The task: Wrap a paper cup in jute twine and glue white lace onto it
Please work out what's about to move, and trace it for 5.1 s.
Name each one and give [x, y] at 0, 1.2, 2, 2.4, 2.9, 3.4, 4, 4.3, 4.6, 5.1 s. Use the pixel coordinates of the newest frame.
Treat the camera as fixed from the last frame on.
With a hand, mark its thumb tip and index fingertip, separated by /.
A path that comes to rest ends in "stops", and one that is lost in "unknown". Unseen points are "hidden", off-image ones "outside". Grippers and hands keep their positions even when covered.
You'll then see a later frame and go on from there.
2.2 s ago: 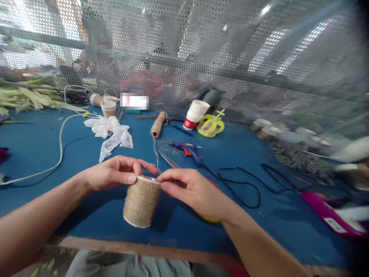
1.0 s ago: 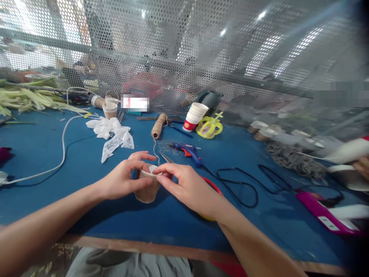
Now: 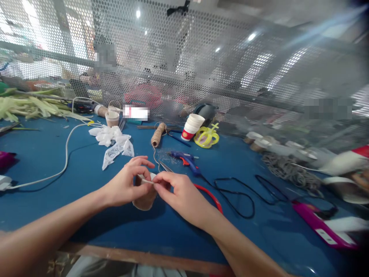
twine-wrapped paper cup: [145, 194] [153, 199] [155, 189] [153, 180] [150, 179] stops
blue hot glue gun: [187, 161] [187, 161] [187, 161] [184, 159] [194, 158] [184, 180] stops
jute twine strand: [158, 165] [162, 168] [138, 153] [137, 153] [138, 156] stops
left hand: [152, 185]/[149, 186] [153, 195]/[151, 196] [151, 182]/[146, 185] [147, 174]/[142, 177] [148, 171]/[144, 174] stops
right hand: [156, 184]/[151, 189] [168, 158]/[158, 162] [155, 154]/[150, 162] [185, 161]/[186, 157] [184, 168]/[184, 173] [174, 188]/[172, 192] [173, 188]/[173, 196] [173, 188]/[173, 196] [175, 186]/[181, 200] [175, 186]/[180, 200]

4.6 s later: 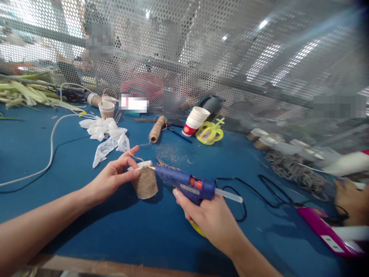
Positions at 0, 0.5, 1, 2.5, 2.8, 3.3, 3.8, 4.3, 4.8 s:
twine-wrapped paper cup: [145, 181] [145, 180] [145, 181] [146, 181] [146, 182] [145, 182] [145, 180] [145, 181] [145, 194]
blue hot glue gun: [186, 185] [187, 185] [188, 179] [188, 178] [188, 183] [188, 182] [192, 164] [187, 153] [186, 158]
left hand: [142, 169]/[137, 176] [142, 170]/[136, 174] [141, 170]/[136, 175] [142, 173]/[136, 177] [141, 172]/[136, 176] [141, 172]/[136, 176] [142, 172]/[135, 176] [141, 179]/[137, 183] [144, 188]/[139, 191]
right hand: [174, 191]/[180, 207] [173, 191]/[179, 205] [176, 184]/[186, 205] [178, 184]/[189, 206] [175, 191]/[181, 207] [175, 191]/[181, 205] [181, 172]/[184, 182] [184, 151]/[185, 154] [133, 164]/[139, 178]

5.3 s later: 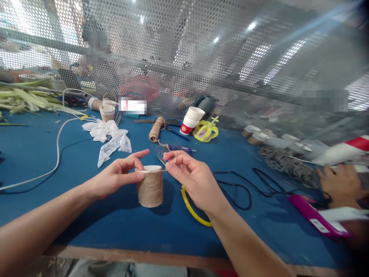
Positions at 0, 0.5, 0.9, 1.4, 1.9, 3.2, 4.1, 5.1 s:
twine-wrapped paper cup: [150, 186] [151, 192] [149, 197] [149, 196] [150, 189] [146, 192] [160, 213] [151, 181]
blue hot glue gun: [182, 151] [182, 151] [182, 151] [182, 151] [182, 151] [182, 151] [182, 151] [191, 147]
jute twine strand: [165, 164] [165, 156] [165, 156] [165, 156] [162, 157] [156, 161] [143, 165] [140, 156]
left hand: [146, 174]/[141, 178] [144, 178]/[142, 180] [139, 179]/[139, 179] [139, 174]/[139, 176] [148, 185]/[149, 174] [152, 183]/[149, 183] [155, 199]/[149, 201] [147, 173]/[141, 178]
right hand: [167, 164]/[172, 172] [166, 166]/[174, 174] [164, 167]/[170, 174] [167, 171]/[174, 174] [160, 175]/[170, 177] [155, 178]/[163, 182] [132, 153]/[133, 155] [185, 157]/[184, 156]

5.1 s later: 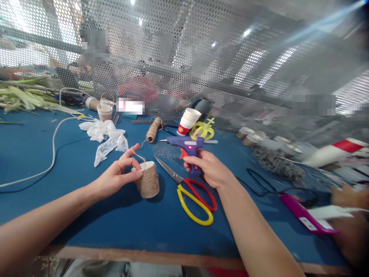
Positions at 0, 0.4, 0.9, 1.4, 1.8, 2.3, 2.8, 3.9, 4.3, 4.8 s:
blue hot glue gun: [187, 147] [185, 175] [178, 178] [181, 176] [181, 175] [184, 172] [180, 177] [185, 173] [181, 177] [187, 169]
right hand: [182, 157]/[181, 156] [174, 185]/[175, 189] [171, 184]/[171, 190] [172, 184]/[170, 187] [173, 183]/[171, 188] [175, 182]/[181, 196] [171, 188]/[173, 198] [175, 181]/[183, 197] [171, 187]/[175, 198] [176, 178]/[185, 194]

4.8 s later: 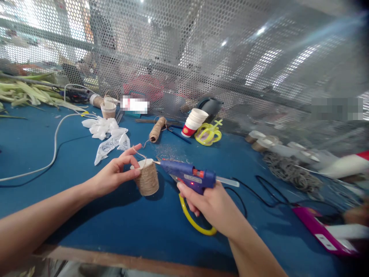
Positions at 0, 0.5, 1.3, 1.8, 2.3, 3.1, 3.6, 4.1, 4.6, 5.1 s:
twine-wrapped paper cup: [147, 178] [146, 177] [144, 178] [144, 179] [146, 185] [146, 197] [147, 195] [143, 198] [141, 191] [143, 193]
blue hot glue gun: [190, 175] [193, 155] [178, 161] stops
jute twine strand: [139, 152] [138, 152] [138, 153] [149, 160] [161, 157] [165, 158] [166, 157] [156, 159] stops
left hand: [143, 171]/[137, 175] [142, 170]/[137, 174] [141, 175]/[136, 178] [139, 173]/[135, 175] [138, 172]/[134, 176] [135, 178]/[134, 181] [135, 178]/[136, 177] [147, 186]/[141, 187] [144, 180]/[137, 181] [147, 186]/[142, 182]
right hand: [178, 182]/[187, 200] [185, 162]/[186, 161] [174, 147]/[172, 153] [152, 152]/[154, 154] [164, 160]/[167, 165] [160, 166]/[165, 173] [161, 169]/[170, 173] [149, 178]/[158, 184] [152, 173]/[162, 180] [148, 177]/[158, 184]

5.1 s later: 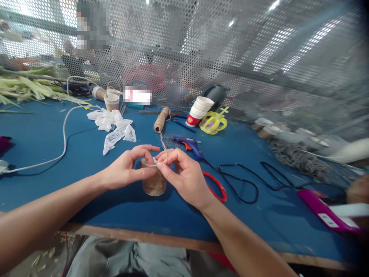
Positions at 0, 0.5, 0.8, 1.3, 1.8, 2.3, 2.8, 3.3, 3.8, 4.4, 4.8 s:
twine-wrapped paper cup: [154, 178] [153, 178] [153, 177] [154, 177] [152, 182] [153, 180] [153, 178] [154, 179] [162, 191] [158, 175] [154, 166]
jute twine strand: [164, 146] [164, 146] [164, 146] [164, 147] [164, 148] [165, 148] [163, 148] [162, 145] [156, 154] [147, 141] [144, 139]
left hand: [157, 171]/[152, 168] [155, 170]/[150, 171] [155, 167]/[149, 169] [154, 161]/[151, 159] [132, 125]/[124, 150] [136, 129]/[139, 144] [153, 167]/[151, 168] [153, 169]/[151, 172] [157, 177]/[152, 180] [154, 166]/[148, 169] [151, 157]/[147, 160]
right hand: [158, 163]/[168, 169] [161, 159]/[166, 165] [161, 159]/[166, 162] [159, 162]/[167, 163] [159, 162]/[168, 161] [160, 160]/[168, 160] [157, 163]/[165, 165] [159, 156]/[161, 158] [153, 139]/[154, 144] [188, 139]/[188, 137] [182, 161]/[180, 161]

